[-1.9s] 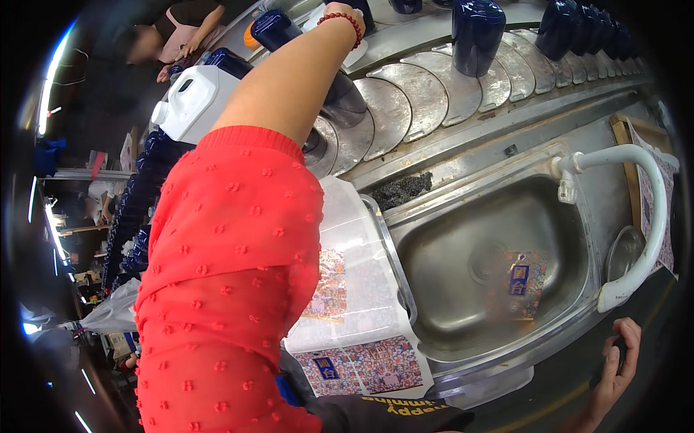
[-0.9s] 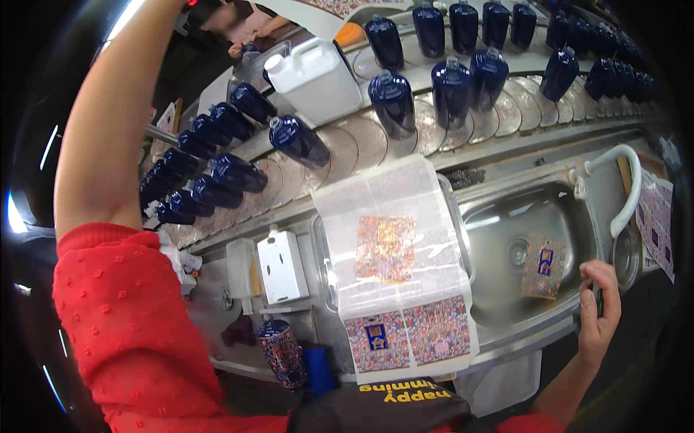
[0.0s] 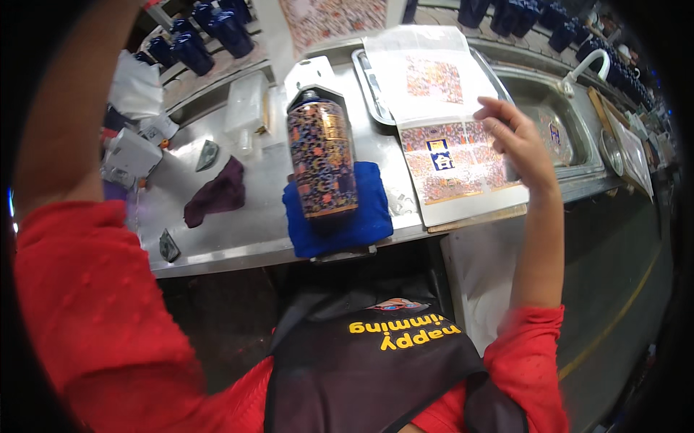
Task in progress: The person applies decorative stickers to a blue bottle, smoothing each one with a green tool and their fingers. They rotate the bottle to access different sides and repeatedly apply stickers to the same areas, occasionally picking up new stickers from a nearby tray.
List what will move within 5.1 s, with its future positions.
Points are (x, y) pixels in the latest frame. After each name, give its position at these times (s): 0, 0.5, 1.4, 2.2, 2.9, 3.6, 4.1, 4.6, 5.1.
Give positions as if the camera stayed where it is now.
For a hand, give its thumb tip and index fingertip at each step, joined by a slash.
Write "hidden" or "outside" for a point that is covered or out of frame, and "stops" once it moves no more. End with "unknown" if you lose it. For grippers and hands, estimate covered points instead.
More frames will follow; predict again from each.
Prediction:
green squeegee: (507, 158) (432, 107) hidden (458, 163) (456, 168) (511, 115) (535, 100) (537, 142) hidden
white paper sheet with one floral decal: (331, 22) (347, 19) (436, 72) (430, 74) stops
left hand: (358, 104)/(359, 103) outside (369, 49)/(365, 59) (264, 176)/(265, 155) (287, 199)/(277, 175) (277, 197)/(275, 175) (272, 202)/(271, 185) (274, 202)/(274, 187) (294, 185)/(286, 156)
right hand: (485, 121)/(477, 100) (429, 61)/(419, 61) (481, 71)/(484, 73) (464, 125)/(460, 118) (459, 144)/(456, 134) (515, 100)/(505, 85) (535, 85)/(523, 80) (531, 119)/(526, 119) (467, 82)/(459, 63)

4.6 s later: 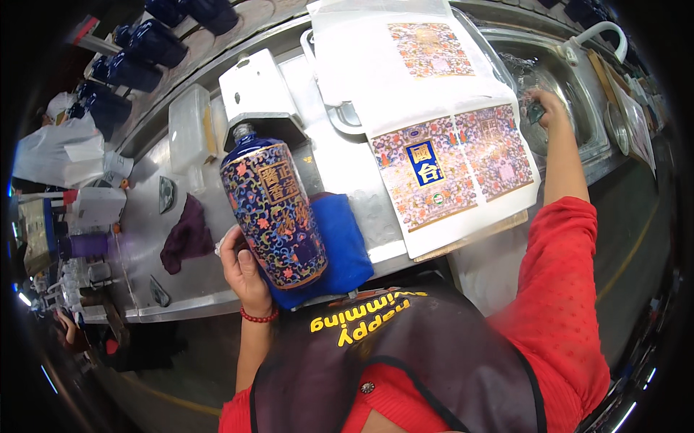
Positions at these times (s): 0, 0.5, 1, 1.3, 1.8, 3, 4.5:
left hand: (242, 251)/(238, 227) (253, 249)/(238, 207) (314, 286)/(252, 222) (310, 266)/(260, 231) (309, 286)/(248, 217) (286, 228)/(244, 163) (307, 284)/(261, 206)
right hand: (528, 85)/(521, 85) (457, 66)/(443, 38) (335, 226)/(335, 161) (343, 240)/(343, 172) (317, 229)/(311, 161) (282, 215)/(272, 159) (317, 264)/(301, 206)

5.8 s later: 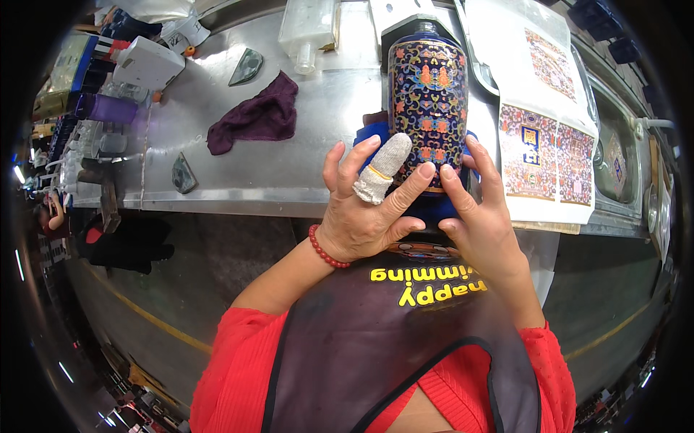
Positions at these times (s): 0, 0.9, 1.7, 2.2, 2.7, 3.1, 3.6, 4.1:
right hand: (436, 221)/(436, 169) (439, 226)/(435, 178) (439, 187)/(444, 128) (444, 173)/(448, 114) (449, 169)/(461, 109) (457, 173)/(468, 117) (446, 174)/(452, 115) (445, 197)/(468, 128)

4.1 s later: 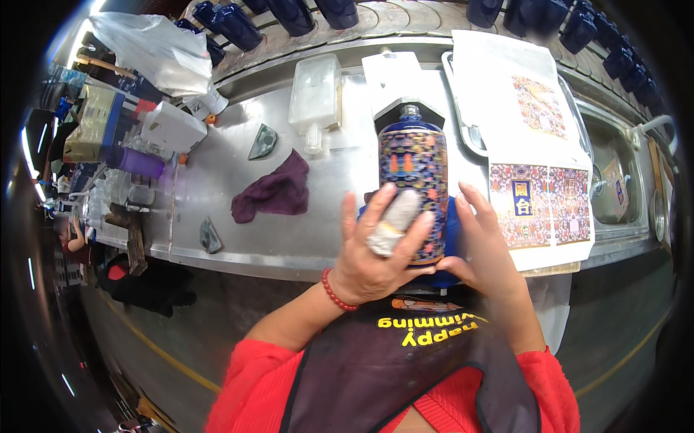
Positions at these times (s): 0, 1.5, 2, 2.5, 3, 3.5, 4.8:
left hand: (433, 264)/(430, 216) (423, 261)/(399, 160) (419, 198)/(403, 143) (417, 193)/(405, 136) (419, 190)/(409, 134) (425, 191)/(411, 130) (413, 244)/(393, 166)
right hand: (440, 259)/(454, 198) (427, 241)/(442, 165) (422, 219)/(433, 154) (427, 199)/(433, 143) (425, 194)/(429, 140) (424, 192)/(431, 135) (429, 259)/(434, 201)

